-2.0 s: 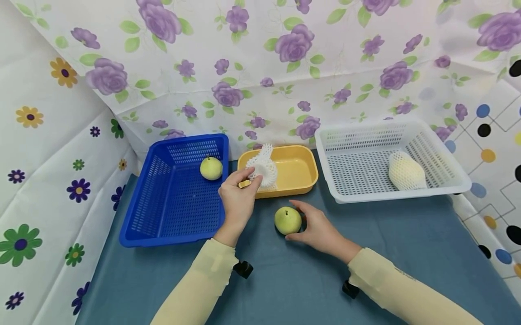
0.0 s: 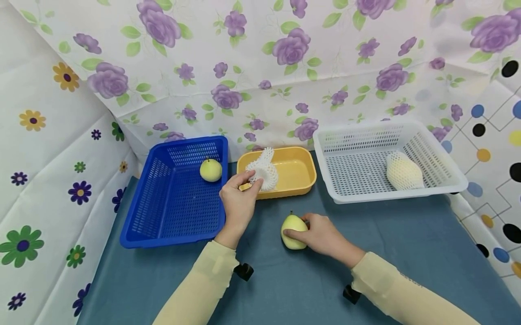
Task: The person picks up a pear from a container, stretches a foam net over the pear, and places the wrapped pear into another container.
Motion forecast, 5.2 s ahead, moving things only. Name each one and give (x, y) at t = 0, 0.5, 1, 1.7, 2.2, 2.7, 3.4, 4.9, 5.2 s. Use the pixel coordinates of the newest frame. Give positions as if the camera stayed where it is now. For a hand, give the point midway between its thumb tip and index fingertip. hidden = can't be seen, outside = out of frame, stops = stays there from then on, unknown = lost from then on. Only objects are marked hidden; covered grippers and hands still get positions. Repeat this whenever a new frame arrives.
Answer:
yellow-green pear: (295, 232) (295, 233) (293, 234) (295, 235) (306, 234) (292, 234) (285, 236) stops
white foam net sleeve: (264, 171) (263, 171) (262, 172) (262, 173) (263, 173) (263, 173) (262, 174) (273, 194) (275, 196)
left hand: (255, 174) (254, 174) (254, 176) (254, 177) (255, 177) (255, 178) (254, 178) (267, 206) (264, 208)
right hand: (287, 227) (288, 222) (286, 223) (287, 224) (297, 223) (283, 228) (283, 222) (281, 201) (281, 207)

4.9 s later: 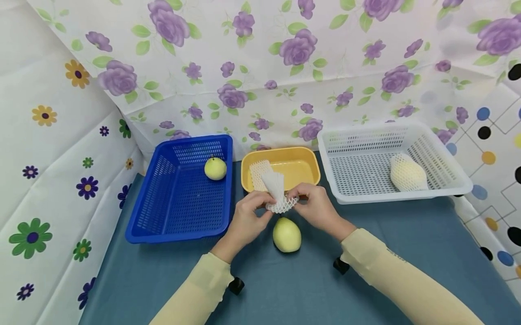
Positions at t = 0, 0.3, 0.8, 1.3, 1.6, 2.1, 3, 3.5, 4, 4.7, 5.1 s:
yellow-green pear: (287, 235) (287, 235) (287, 235) (286, 239) (287, 239) (289, 235) (293, 200) (292, 194) (293, 185) (290, 182) (289, 181)
white foam net sleeve: (277, 192) (278, 195) (279, 205) (282, 208) (285, 209) (285, 208) (290, 176) (290, 172) (293, 165) (287, 163) (288, 165)
left hand: (271, 204) (268, 206) (272, 217) (277, 228) (278, 229) (280, 227) (284, 198) (283, 192) (280, 184) stops
right hand: (285, 200) (285, 206) (286, 217) (288, 221) (289, 223) (285, 233) (294, 200) (294, 195) (296, 187) stops

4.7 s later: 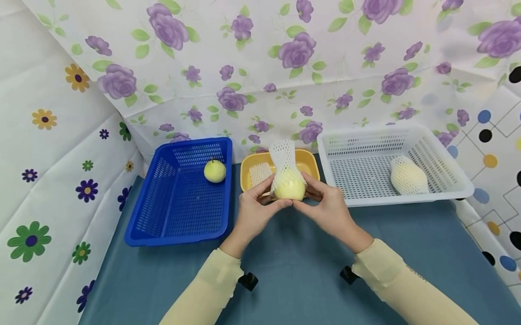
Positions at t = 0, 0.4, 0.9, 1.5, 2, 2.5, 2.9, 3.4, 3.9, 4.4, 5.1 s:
yellow-green pear: (289, 185) (288, 184) (290, 182) (288, 182) (289, 181) (288, 179) (287, 177) (288, 175) stops

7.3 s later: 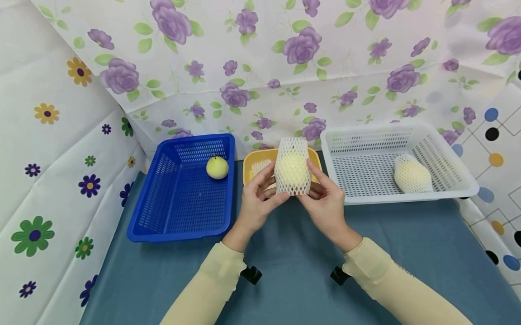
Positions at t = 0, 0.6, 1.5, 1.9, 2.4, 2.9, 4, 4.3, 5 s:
yellow-green pear: (292, 169) (282, 177) (290, 174) (285, 173) (292, 176) (295, 175) (320, 166) (337, 156) (374, 142)
white foam net sleeve: (292, 167) (282, 174) (288, 170) (283, 171) (289, 175) (294, 175) (319, 165) (336, 156) (374, 140)
left hand: (277, 175) (273, 167) (284, 172) (277, 172) (277, 173) (279, 173) (293, 164) (300, 168) (323, 180)
right hand: (298, 177) (287, 184) (291, 177) (291, 175) (290, 175) (292, 174) (319, 165) (335, 158) (371, 144)

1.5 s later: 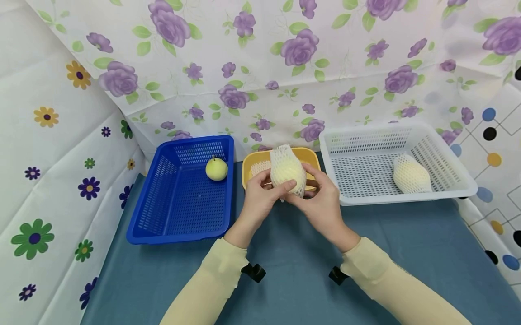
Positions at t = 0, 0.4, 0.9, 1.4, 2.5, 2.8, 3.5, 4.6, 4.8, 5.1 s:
yellow-green pear: (288, 175) (284, 174) (290, 177) (293, 176) (319, 167) (335, 157) (372, 143) (399, 153) (398, 160) (395, 165)
white foam net sleeve: (287, 172) (282, 172) (288, 176) (293, 176) (318, 166) (334, 157) (372, 141) (399, 152) (397, 159) (394, 164)
left hand: (283, 173) (276, 173) (276, 174) (278, 175) (292, 166) (298, 169) (322, 180) (331, 187) stops
right hand: (290, 178) (290, 176) (288, 176) (291, 176) (318, 166) (334, 159) (370, 145) (398, 153) (395, 160) (390, 165)

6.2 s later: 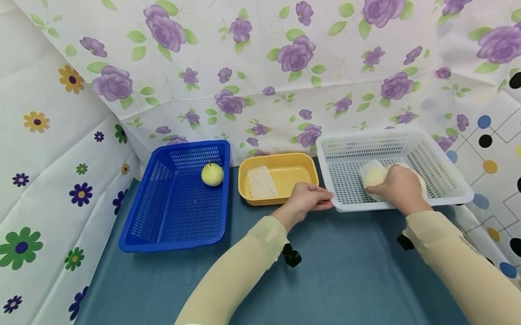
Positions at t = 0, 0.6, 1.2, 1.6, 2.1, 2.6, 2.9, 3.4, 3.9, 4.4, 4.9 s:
left hand: (327, 194) (327, 193) (327, 193) (327, 193) (327, 193) (322, 188) (310, 181) (289, 172) (270, 180) (233, 177) (161, 179)
right hand: (371, 187) (370, 188) (370, 189) (368, 189) (370, 188) (372, 179) (360, 163) (334, 160) (306, 176) (287, 179) (274, 174)

